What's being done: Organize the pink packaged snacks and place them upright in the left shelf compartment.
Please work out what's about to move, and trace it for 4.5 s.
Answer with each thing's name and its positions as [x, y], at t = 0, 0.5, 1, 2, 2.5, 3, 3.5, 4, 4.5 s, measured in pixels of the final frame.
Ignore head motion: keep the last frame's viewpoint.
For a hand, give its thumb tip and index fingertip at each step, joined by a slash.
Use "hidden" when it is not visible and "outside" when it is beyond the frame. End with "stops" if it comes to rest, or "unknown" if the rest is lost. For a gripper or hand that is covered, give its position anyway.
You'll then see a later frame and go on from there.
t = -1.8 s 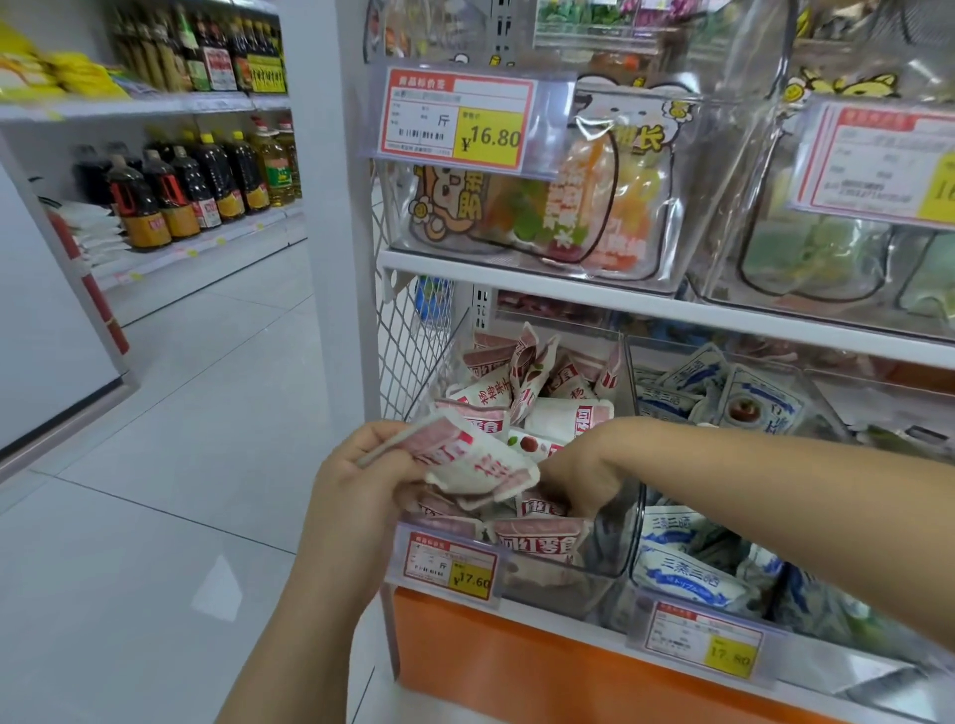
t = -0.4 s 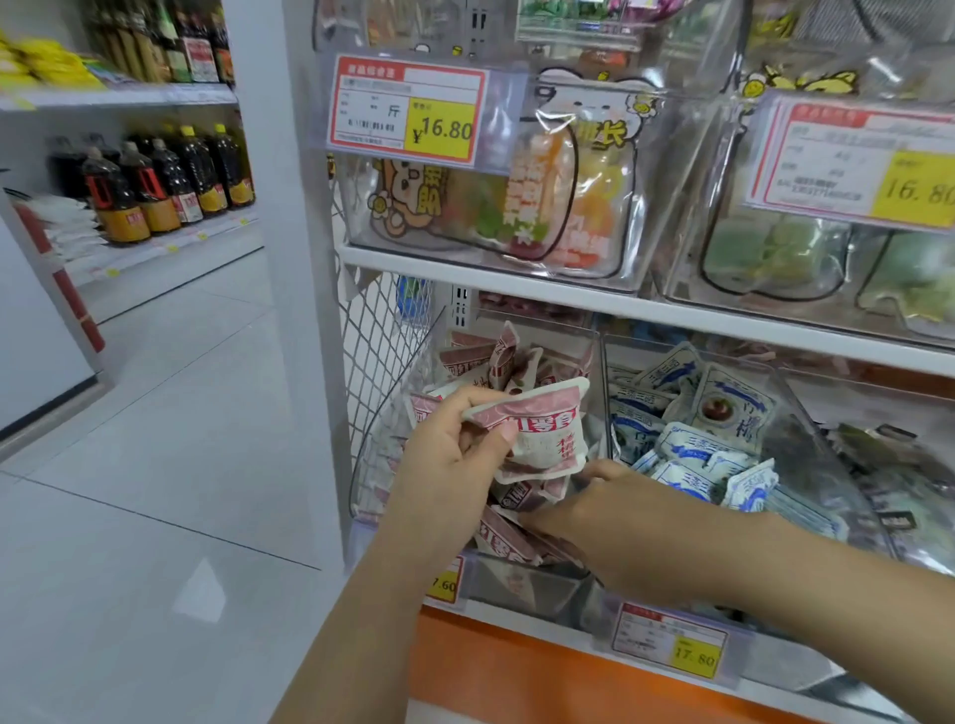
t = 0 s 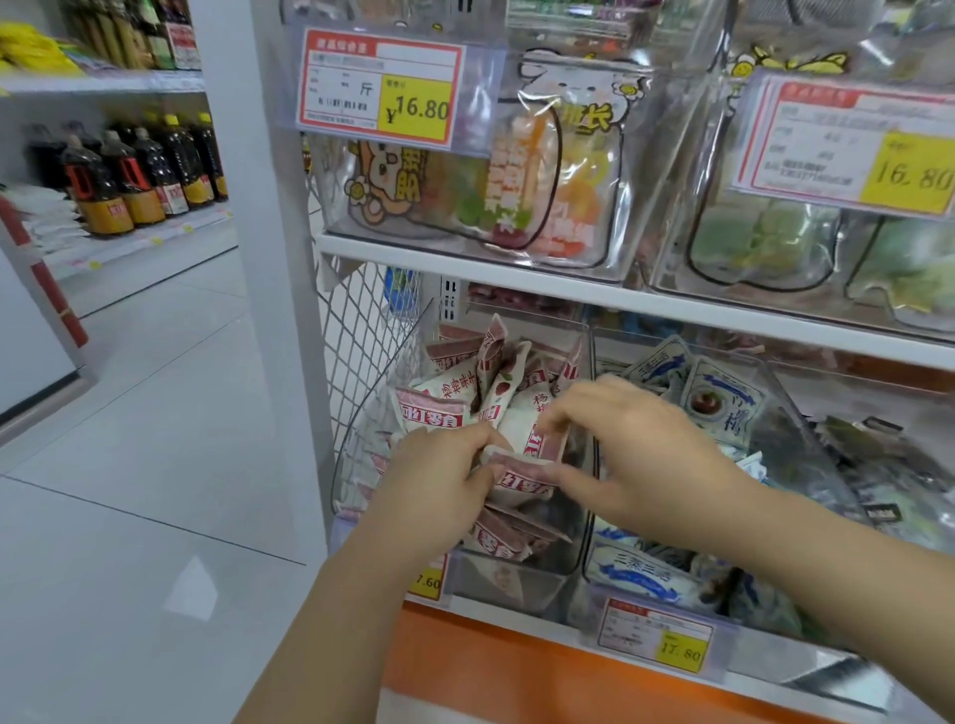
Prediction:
pink and white snack packet: [518, 475] [506, 487] [526, 493] [528, 517] stops
pink and white snack packet: [530, 421] [522, 413] [521, 422] [497, 459] [523, 435] [498, 451] [517, 483] stops
pink and white snack packet: [504, 384] [504, 384] [504, 384] [504, 384] [504, 384] [504, 384] [504, 384] [485, 424] [489, 437]
left hand: [506, 459]/[521, 459] [490, 506]/[507, 484] [522, 492]/[522, 485] [487, 502]/[500, 472] [490, 492]/[504, 469] [492, 486]/[498, 471] [498, 489]/[507, 469] [490, 488]/[504, 497] [490, 490]/[505, 497]
right hand: [530, 462]/[524, 432] [524, 463]/[509, 466] [544, 465]/[548, 477] [530, 443]/[538, 451] [563, 394]/[530, 382] [492, 466]/[499, 456] [528, 462]/[516, 480] [494, 437]/[501, 392] [488, 440]/[473, 405]

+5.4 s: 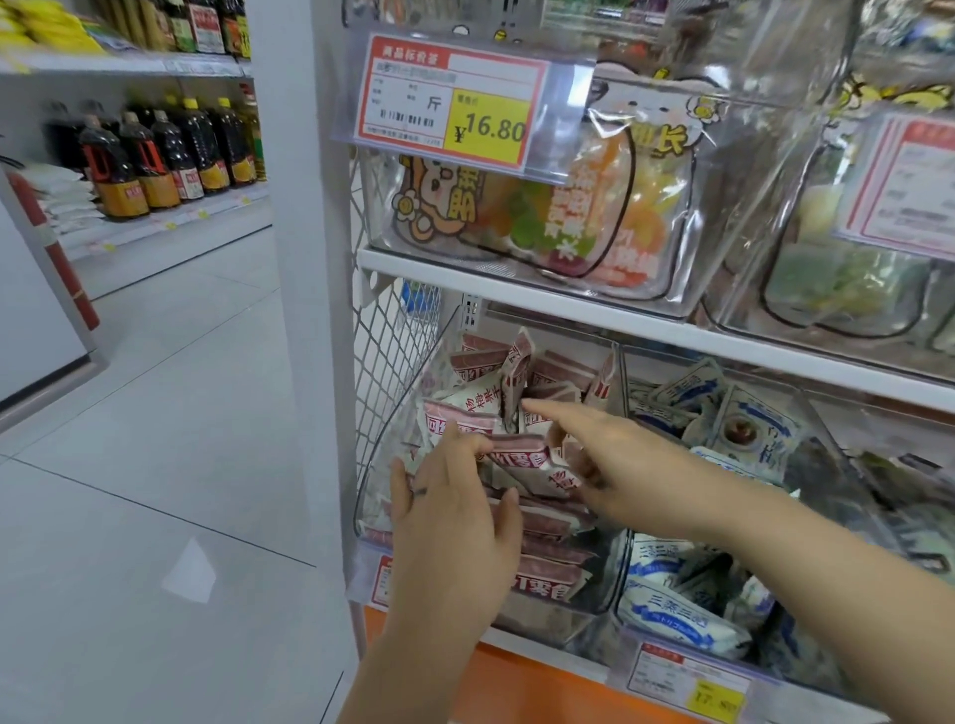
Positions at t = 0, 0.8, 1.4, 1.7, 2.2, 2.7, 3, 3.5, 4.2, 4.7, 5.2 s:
pink and white snack packet: [531, 463] [525, 454] [521, 445] [539, 426] [561, 400] [547, 452] [548, 461] [569, 489] stops
pink and white snack packet: hidden hidden hidden hidden hidden hidden [554, 408] [553, 441] [553, 434] [572, 453] [614, 492]
pink and white snack packet: [460, 422] [460, 422] [460, 422] [460, 422] [460, 422] [460, 422] [460, 422] [460, 422] [460, 422] [460, 422] [556, 429]
left hand: [510, 480]/[492, 440] [525, 514]/[535, 500] [528, 513]/[534, 503] [526, 514]/[534, 505] [528, 519]/[534, 505] [528, 522]/[532, 508] [528, 518]/[528, 480] [537, 510]/[550, 486] [537, 507]/[550, 481] [540, 502]/[555, 458] [537, 466]/[561, 385]
right hand: [568, 479]/[506, 395] [574, 479]/[552, 501] [532, 441]/[509, 417] [556, 405]/[539, 403] [577, 360]/[584, 370] [554, 423]/[546, 425] [582, 460]/[557, 481] [555, 401]/[538, 381] [542, 399]/[555, 407] [594, 436]/[596, 450] [634, 481]/[624, 477]

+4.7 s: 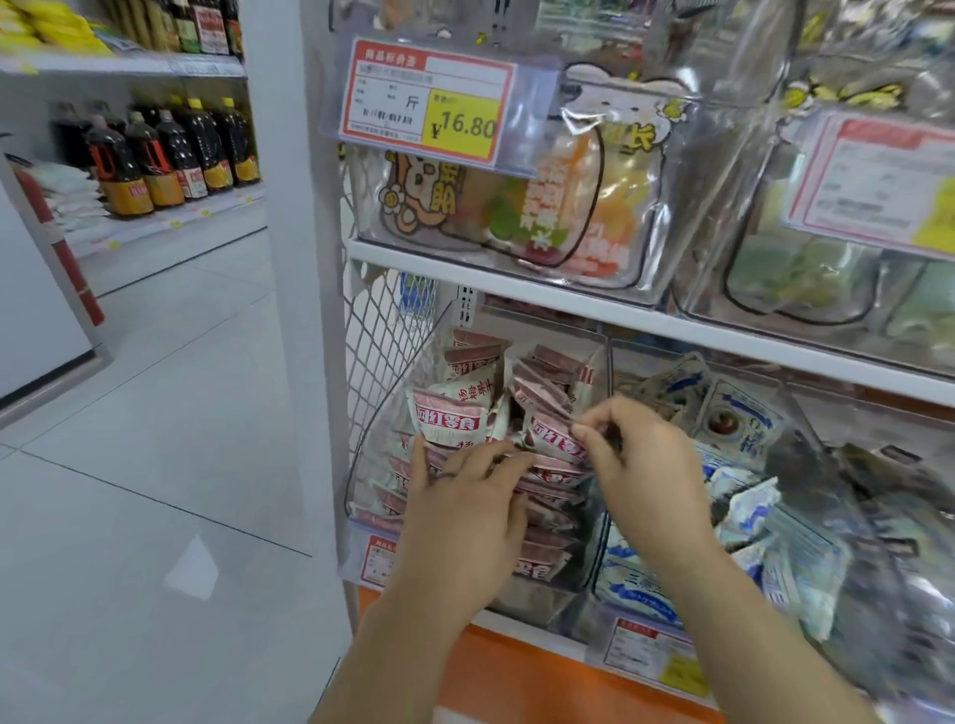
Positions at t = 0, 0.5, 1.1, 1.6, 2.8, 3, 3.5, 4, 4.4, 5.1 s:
pink and white snack packet: [554, 437] [577, 465] [581, 419] [543, 443] [546, 435] stops
pink and white snack packet: [449, 421] [540, 415] [491, 400] [446, 386] [602, 467] [568, 510] [533, 530] [534, 559] [542, 558] [542, 558]
left hand: [523, 484]/[539, 444] [520, 450]/[543, 372] [499, 420]/[507, 404] [448, 407]/[448, 382] [505, 503]/[502, 486] [495, 485]/[501, 482] [466, 501]/[504, 492] [542, 512]/[544, 491] [534, 502]/[535, 469] [510, 366]/[512, 355]
right hand: [576, 422]/[577, 435] [611, 463]/[600, 459] [618, 419]/[614, 411] [569, 430]/[542, 439] [605, 470]/[624, 448] [568, 501]/[584, 484] [533, 568]/[542, 527] [552, 582]/[541, 566] [569, 491]/[544, 480] [573, 437]/[563, 402]

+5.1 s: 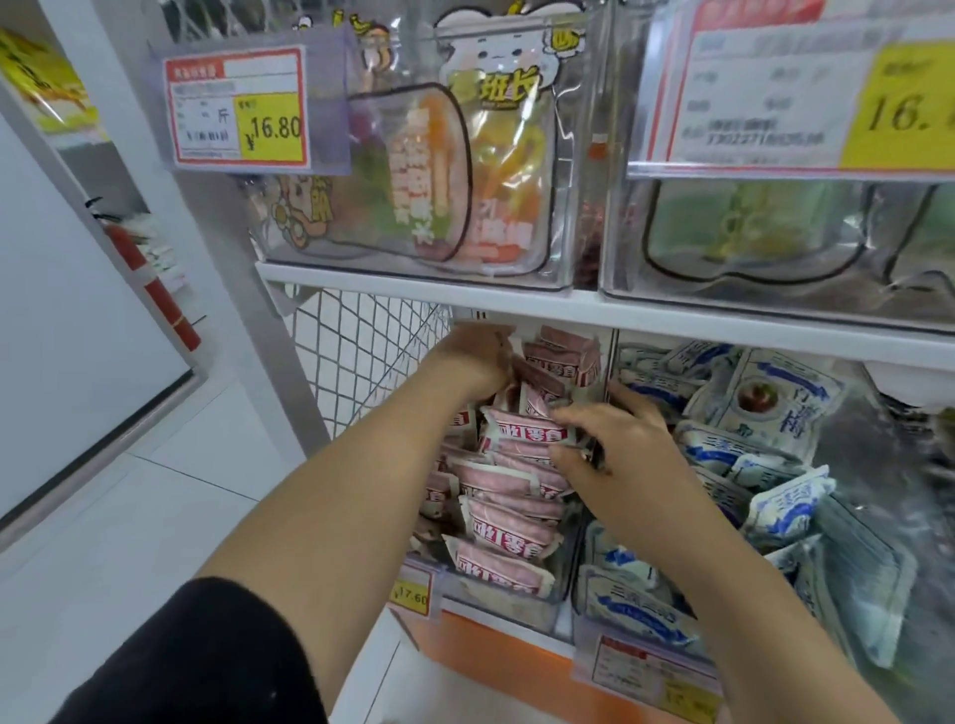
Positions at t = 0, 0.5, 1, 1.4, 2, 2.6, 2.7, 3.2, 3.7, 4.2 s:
pink and white snack packet: [463, 419] [491, 357] [615, 384] [622, 382] [581, 398] [602, 392] [607, 392] [638, 387] [631, 391] [610, 397]
pink and white snack packet: [460, 388] [460, 388] [460, 388] [460, 388] [477, 387] [481, 377] [476, 361] [527, 393] [554, 501] [541, 516]
pink and white snack packet: hidden hidden hidden hidden hidden hidden hidden [532, 361] [479, 462] [473, 453]
left hand: [504, 355]/[511, 342] [429, 353]/[436, 362] [490, 384]/[499, 378] [467, 445]/[459, 473] [437, 398]/[438, 381] [432, 378]/[441, 353] [419, 364]/[429, 337] [475, 378]/[487, 366] [503, 548]/[502, 550] [547, 589]/[537, 480]
right hand: [550, 434]/[544, 393] [552, 409]/[564, 362] [617, 379]/[610, 395] [649, 364]/[637, 379] [566, 444]/[569, 387] [602, 417]/[614, 383] [608, 413]/[621, 375] [644, 393]/[650, 360] [636, 410]/[638, 356] [606, 409]/[613, 363]

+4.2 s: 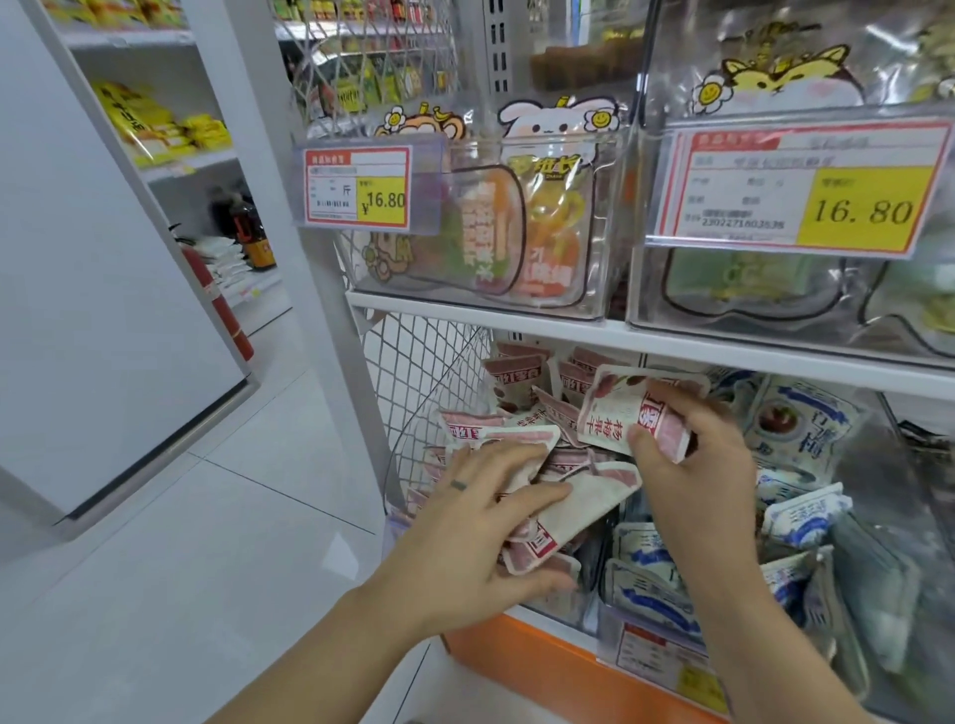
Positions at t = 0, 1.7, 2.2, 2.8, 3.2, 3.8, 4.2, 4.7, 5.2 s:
pink and white snack packet: [636, 412] [513, 414] [510, 423] hidden hidden hidden hidden hidden hidden
pink and white snack packet: [515, 455] [507, 485] [499, 485] [499, 488] [499, 487] [503, 491] [505, 491] [497, 497] [496, 508]
pink and white snack packet: hidden hidden [496, 358] [476, 363] [461, 366] [487, 380] [496, 409] [499, 412] [503, 415]
left hand: [577, 572]/[569, 482] [494, 430]/[496, 390] [484, 434]/[495, 394] [483, 435]/[496, 400] [482, 433]/[497, 399] [486, 431]/[497, 401] [491, 430]/[489, 382] [492, 416]/[500, 387] [498, 420]/[501, 408]
right hand: [632, 422]/[639, 382] [501, 390]/[486, 387] [525, 438]/[509, 425] unknown

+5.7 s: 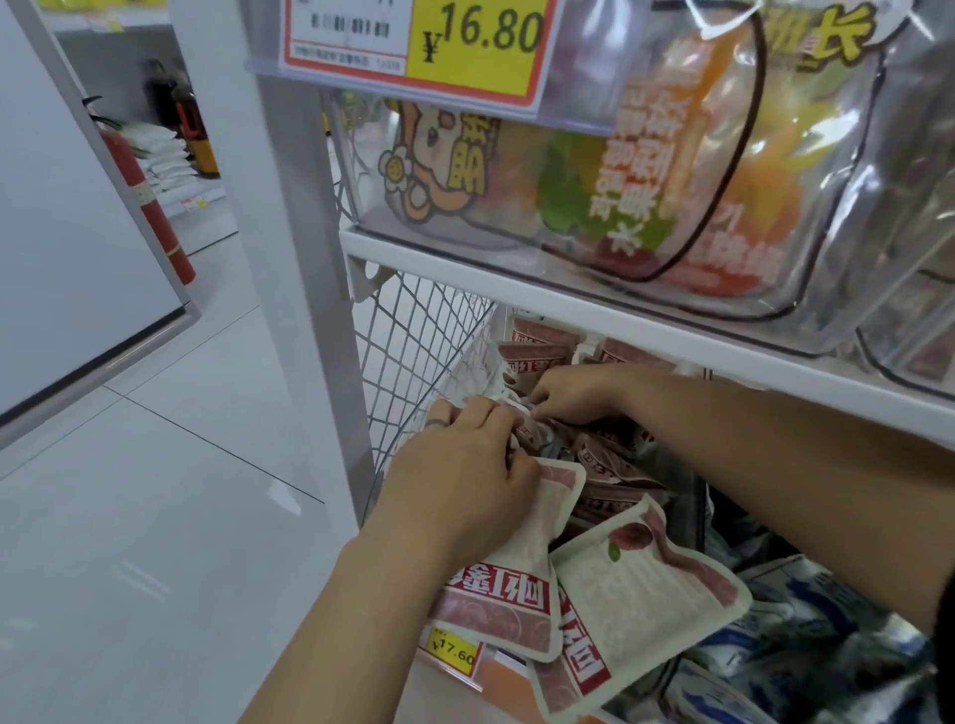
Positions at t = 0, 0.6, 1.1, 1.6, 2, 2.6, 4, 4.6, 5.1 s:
pink and white snack packet: [515, 557] [516, 573] [516, 577] [517, 577] [518, 573] [527, 551] [505, 558] [504, 552] [500, 567]
pink and white snack packet: [525, 422] [508, 408] [505, 405] [513, 386] [519, 369] [576, 391] [526, 362] [517, 385] [515, 375]
left hand: [525, 431]/[529, 405] [522, 441]/[524, 412] [524, 449]/[520, 421] [525, 450]/[522, 419] [525, 446]/[522, 371] [511, 422]/[517, 425] [448, 432]/[470, 391] [458, 463]/[484, 441] [459, 484]/[480, 436]
right hand: [528, 412]/[532, 419] [532, 355]/[526, 369] [524, 342]/[516, 331] [530, 355]/[530, 358] [523, 367]/[533, 366] [614, 405]/[561, 371] [554, 326]/[560, 332] [531, 351]/[532, 352] [464, 689]/[452, 478]

